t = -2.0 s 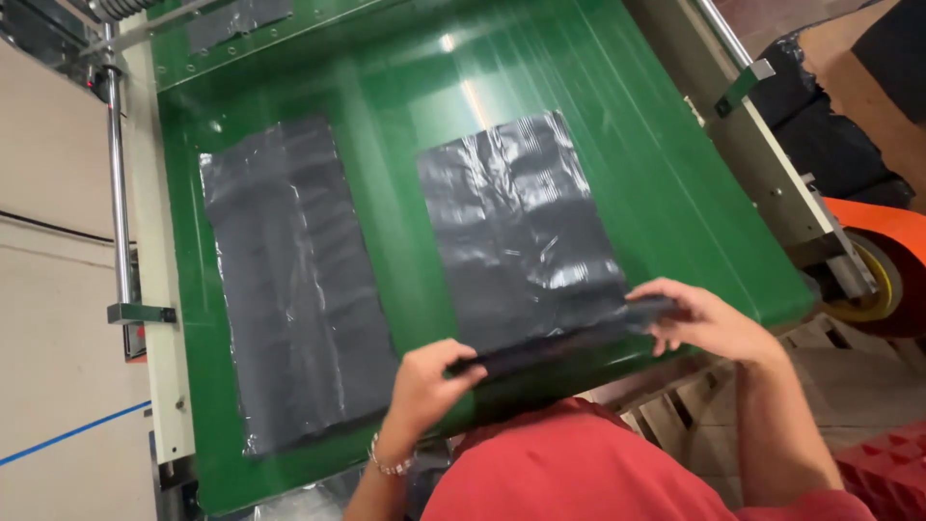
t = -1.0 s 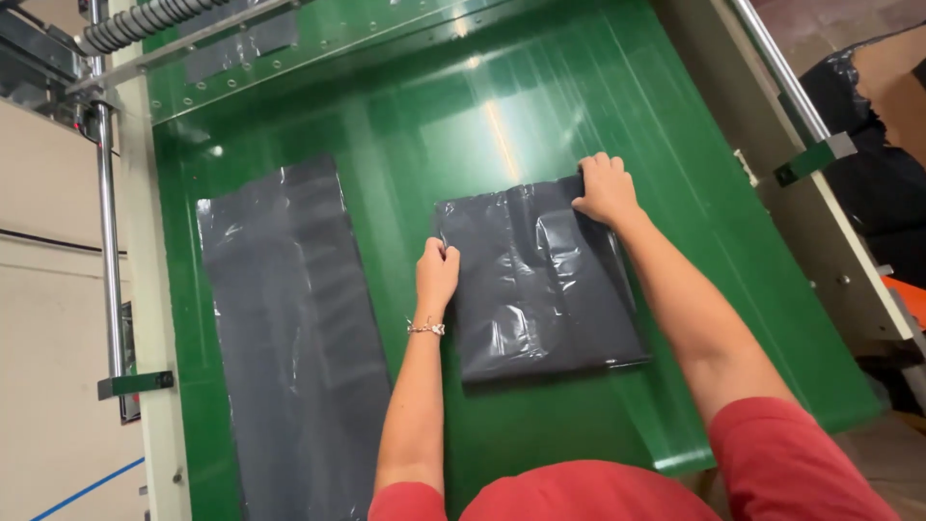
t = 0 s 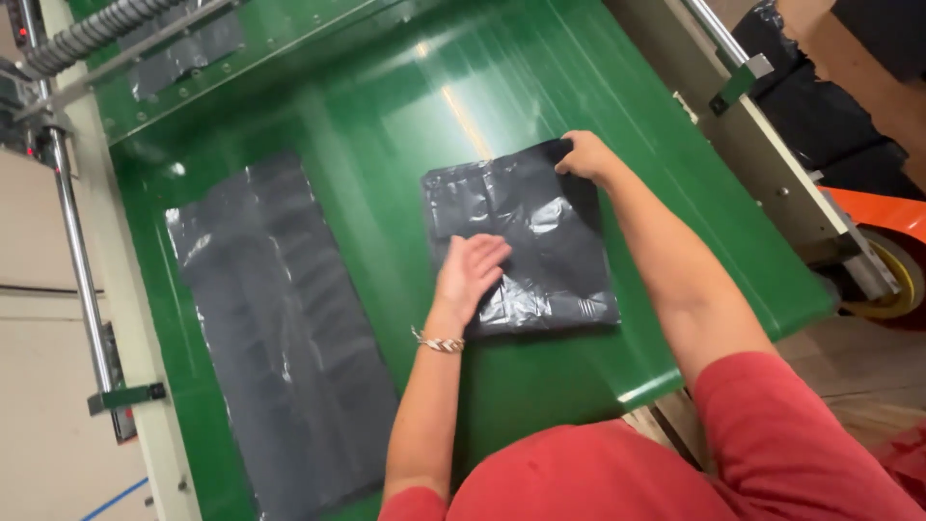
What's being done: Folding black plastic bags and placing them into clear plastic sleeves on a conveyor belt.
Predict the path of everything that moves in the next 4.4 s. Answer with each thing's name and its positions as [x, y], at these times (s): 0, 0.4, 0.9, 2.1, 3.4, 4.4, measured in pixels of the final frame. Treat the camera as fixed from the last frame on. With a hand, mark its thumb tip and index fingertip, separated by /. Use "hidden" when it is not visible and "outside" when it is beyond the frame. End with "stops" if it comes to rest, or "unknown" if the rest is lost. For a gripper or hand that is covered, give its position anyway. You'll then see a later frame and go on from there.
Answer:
black plastic bag: [524, 239] [514, 244] [512, 251] [520, 290] [539, 301] [539, 301]
black plastic bag: [282, 336] [282, 336] [282, 336] [282, 336] [282, 336] [307, 382]
left hand: [456, 233]/[492, 233] [527, 240]/[546, 250] [450, 229]/[522, 233] [528, 321]/[490, 269] [453, 408]/[411, 375] outside/[386, 495]
right hand: [552, 171]/[557, 146] [536, 176]/[546, 163] [524, 185]/[526, 180] [523, 277]/[543, 229] [488, 396]/[482, 372] [395, 475]/[396, 471]

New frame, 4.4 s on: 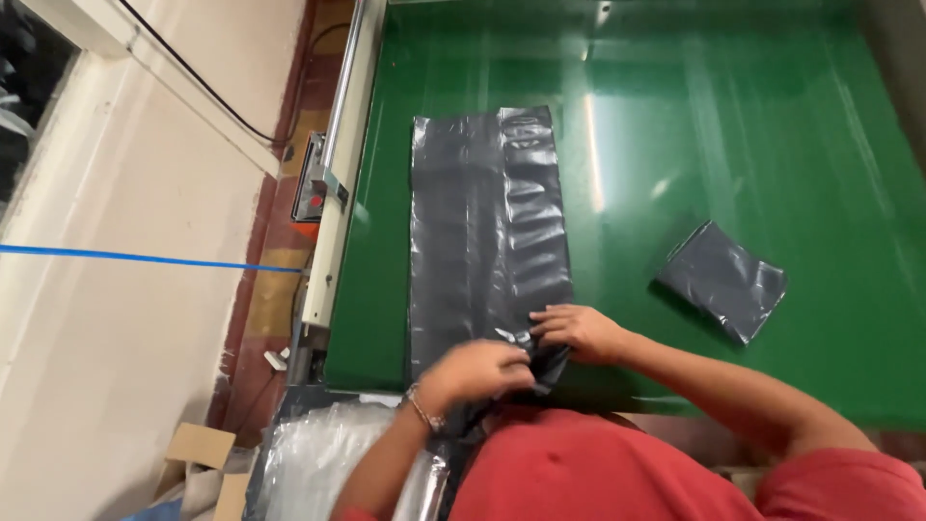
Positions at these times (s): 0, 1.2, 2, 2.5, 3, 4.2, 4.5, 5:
black plastic bag: [488, 246] [492, 204] [496, 215] [503, 224] [487, 227] [480, 237] [495, 283] [504, 289]
left hand: [533, 374]/[524, 362] [435, 235]/[418, 229] [481, 215]/[469, 197] [466, 193]/[471, 199] [392, 192]/[433, 202] [445, 283]/[432, 255] [501, 340]/[488, 335] [469, 282]/[458, 290]
right hand: [548, 345]/[543, 346] [545, 169]/[557, 166] [510, 174]/[502, 147] [528, 158]/[534, 144] [539, 212]/[531, 211] [509, 246]/[509, 202] [495, 350]/[485, 327] [531, 282]/[525, 293]

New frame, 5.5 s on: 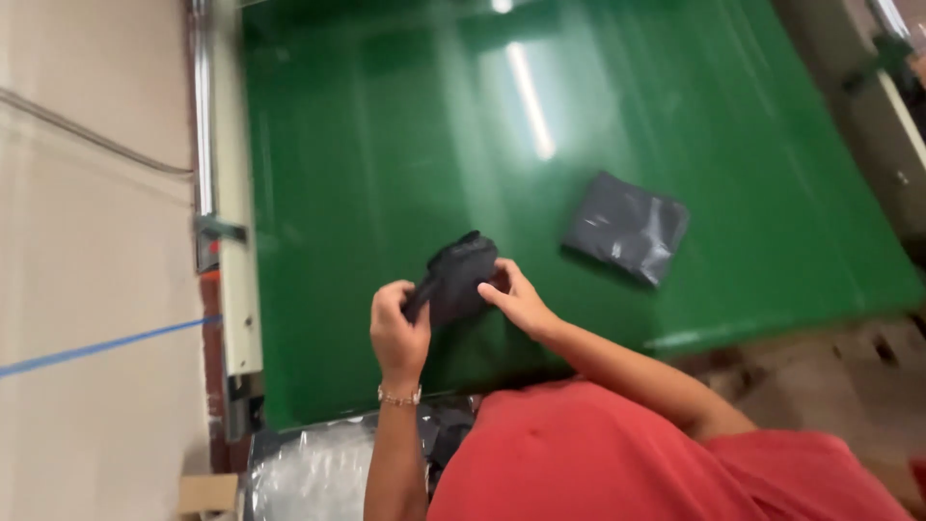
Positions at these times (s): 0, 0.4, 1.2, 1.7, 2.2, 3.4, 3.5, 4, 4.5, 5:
black plastic bag: [456, 278] [624, 241] [628, 233] [569, 258] [521, 271] [621, 325] [614, 330] [555, 306] [511, 332] [511, 317]
clear plastic sleeve: hidden hidden hidden hidden hidden [476, 247] [474, 248] [449, 236] [445, 240] [426, 245]
left hand: [426, 296]/[406, 292] [602, 216]/[581, 193] [637, 187]/[589, 189] [553, 251]/[518, 220] [375, 503]/[376, 500] [519, 285]/[503, 268] [517, 279]/[503, 270] [511, 251]/[500, 240] [524, 255]/[523, 254] [495, 273]/[480, 250]
right hand: [480, 289]/[487, 265] [667, 237]/[698, 210] [660, 222]/[672, 203] [571, 269]/[560, 224] [497, 283]/[502, 273] [624, 313]/[624, 304] [625, 318]/[625, 310] [571, 294]/[575, 289] [512, 305]/[517, 289] [514, 295]/[519, 265]

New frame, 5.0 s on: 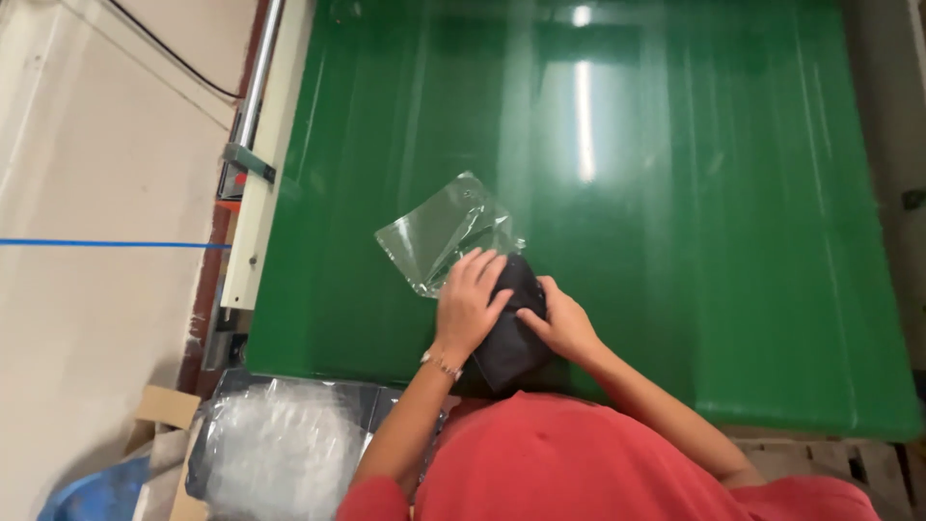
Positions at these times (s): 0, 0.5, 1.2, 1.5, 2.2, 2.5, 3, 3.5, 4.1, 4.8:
black plastic bag: [509, 330] [499, 345] [495, 335] [501, 323] [499, 316] [508, 341] [446, 261] [451, 285] stops
clear plastic sleeve: [449, 239] [435, 246] [443, 235] [451, 236] [452, 248] [484, 309] [413, 304] [457, 297] stops
left hand: [509, 285]/[500, 258] [520, 254]/[520, 246] [540, 264]/[547, 259] [468, 297]/[460, 291] [444, 330]/[447, 329] [460, 386]/[463, 393] [399, 368]/[410, 378] [310, 366]/[294, 374] [291, 394]/[296, 391] [476, 368]/[473, 365]
right hand: [520, 311]/[533, 283] [509, 317]/[518, 290] [507, 313]/[516, 294] [530, 278]/[528, 273] [527, 268]/[527, 274] [564, 328]/[574, 339] [537, 255]/[538, 265] [557, 293]/[559, 299] [576, 289]/[581, 285] [501, 372]/[499, 377]

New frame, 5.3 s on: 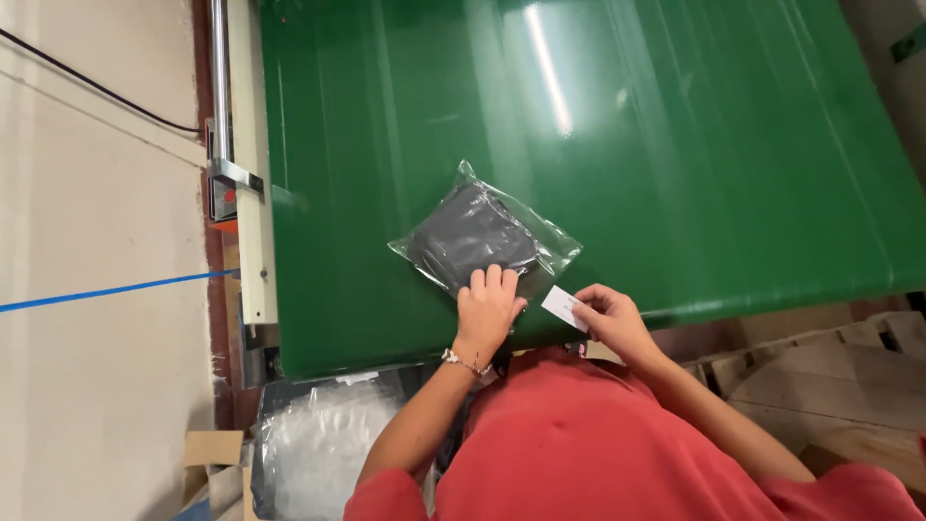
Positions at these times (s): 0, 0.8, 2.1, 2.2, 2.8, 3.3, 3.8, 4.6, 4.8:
black plastic bag: [473, 239] [473, 239] [472, 240] [475, 241] [473, 238] [624, 265] outside outside outside
clear plastic sleeve: [485, 243] [478, 245] [486, 250] [489, 252] [490, 248] [631, 262] outside outside outside
small white label: [566, 307] [562, 305] [453, 220] [457, 222] [453, 219] [608, 343] outside outside hidden
left hand: [521, 300]/[505, 280] [515, 276]/[511, 276] [527, 232]/[531, 204] [539, 238]/[539, 206] [544, 234]/[538, 234] [630, 261]/[625, 259] outside outside outside
right hand: [576, 309]/[573, 304] [572, 306]/[569, 300] [521, 286]/[520, 246] [532, 277]/[535, 245] [569, 259]/[579, 248] [593, 330]/[653, 286] outside outside outside

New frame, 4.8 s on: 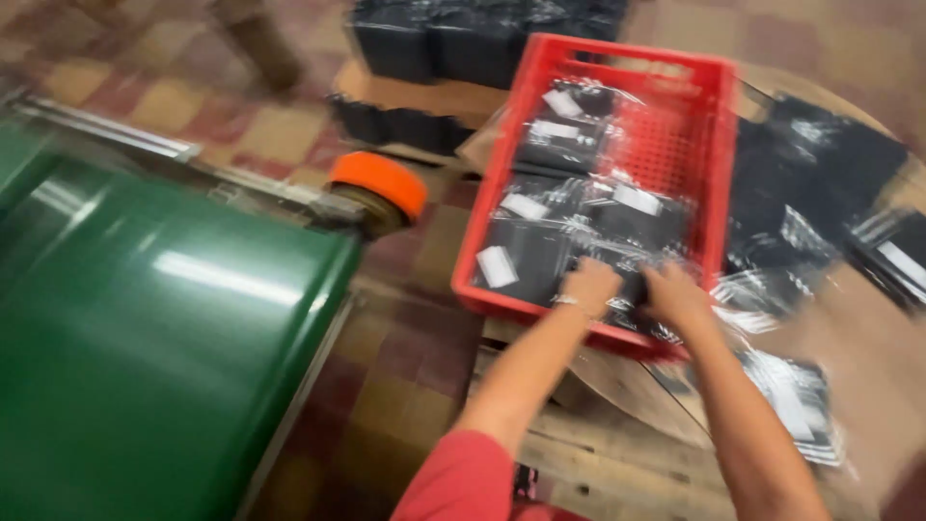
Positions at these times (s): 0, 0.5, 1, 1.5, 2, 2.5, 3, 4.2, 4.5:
left hand: [607, 288]/[606, 282] outside/[314, 512] outside outside unknown
right hand: [640, 309]/[642, 268] [493, 321]/[487, 285] outside outside outside outside unknown

